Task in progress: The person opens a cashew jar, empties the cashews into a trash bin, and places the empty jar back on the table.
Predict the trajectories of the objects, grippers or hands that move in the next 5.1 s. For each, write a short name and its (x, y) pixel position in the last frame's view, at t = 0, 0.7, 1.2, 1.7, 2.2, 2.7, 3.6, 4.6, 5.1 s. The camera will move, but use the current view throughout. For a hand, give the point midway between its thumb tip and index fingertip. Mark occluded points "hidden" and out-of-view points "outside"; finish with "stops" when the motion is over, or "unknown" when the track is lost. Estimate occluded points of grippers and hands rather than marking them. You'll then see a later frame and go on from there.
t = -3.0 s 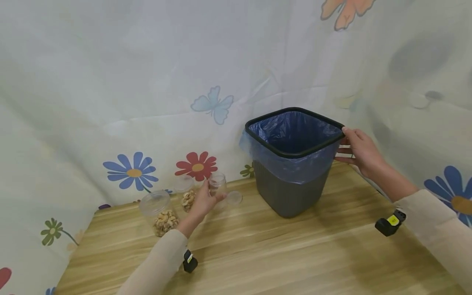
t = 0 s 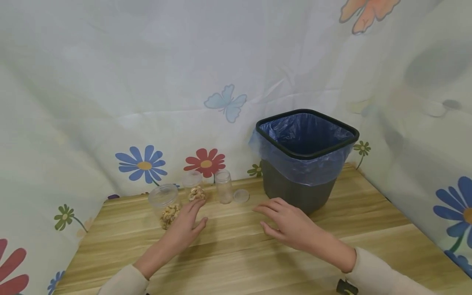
left hand: (203, 207) (200, 206) (199, 204) (197, 201) (194, 200) (190, 193) (193, 181) (198, 183) (198, 187)
right hand: (252, 215) (235, 216) (226, 214) (221, 211) (217, 208) (214, 203) (211, 194) (200, 187) (197, 182)

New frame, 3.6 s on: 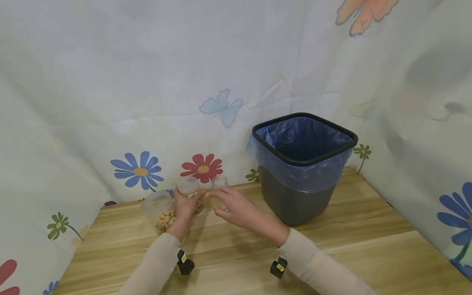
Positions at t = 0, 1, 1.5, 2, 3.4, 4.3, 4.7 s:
clear cashew jar: (192, 197) (194, 200) (195, 203) (197, 208) (204, 223) (208, 230) (209, 231)
clear cashew jar lid: (188, 185) (190, 187) (192, 189) (192, 191) (199, 207) hidden hidden
left hand: (190, 186) (195, 189) (195, 193) (198, 196) (206, 218) (210, 221) (209, 221)
right hand: (207, 200) (195, 193) (193, 188) (190, 189) (191, 212) (193, 212) (197, 210)

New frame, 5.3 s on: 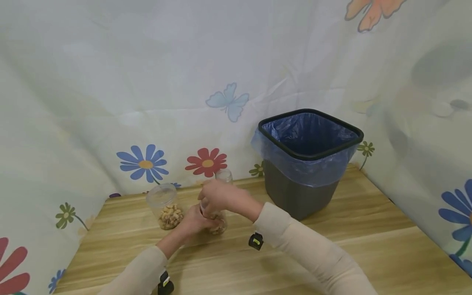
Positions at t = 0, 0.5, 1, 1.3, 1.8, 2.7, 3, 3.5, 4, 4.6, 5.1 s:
clear cashew jar lid: (207, 204) (209, 204) (212, 205) (211, 206) (212, 203) (214, 200) (216, 200) (214, 199) (215, 199) (228, 192) (242, 198)
right hand: (201, 206) (206, 205) (202, 207) (204, 201) (207, 204) (201, 200) (205, 204) (207, 192) (207, 199) (219, 194) (234, 197)

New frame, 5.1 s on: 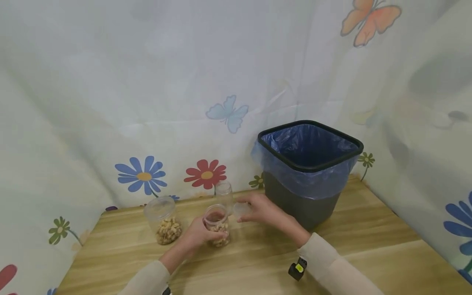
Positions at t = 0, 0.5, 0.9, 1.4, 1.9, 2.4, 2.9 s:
clear cashew jar lid: (242, 210) (247, 225) stops
right hand: (233, 209) (241, 221) (242, 224) (244, 223) (239, 206) (247, 184) (278, 142)

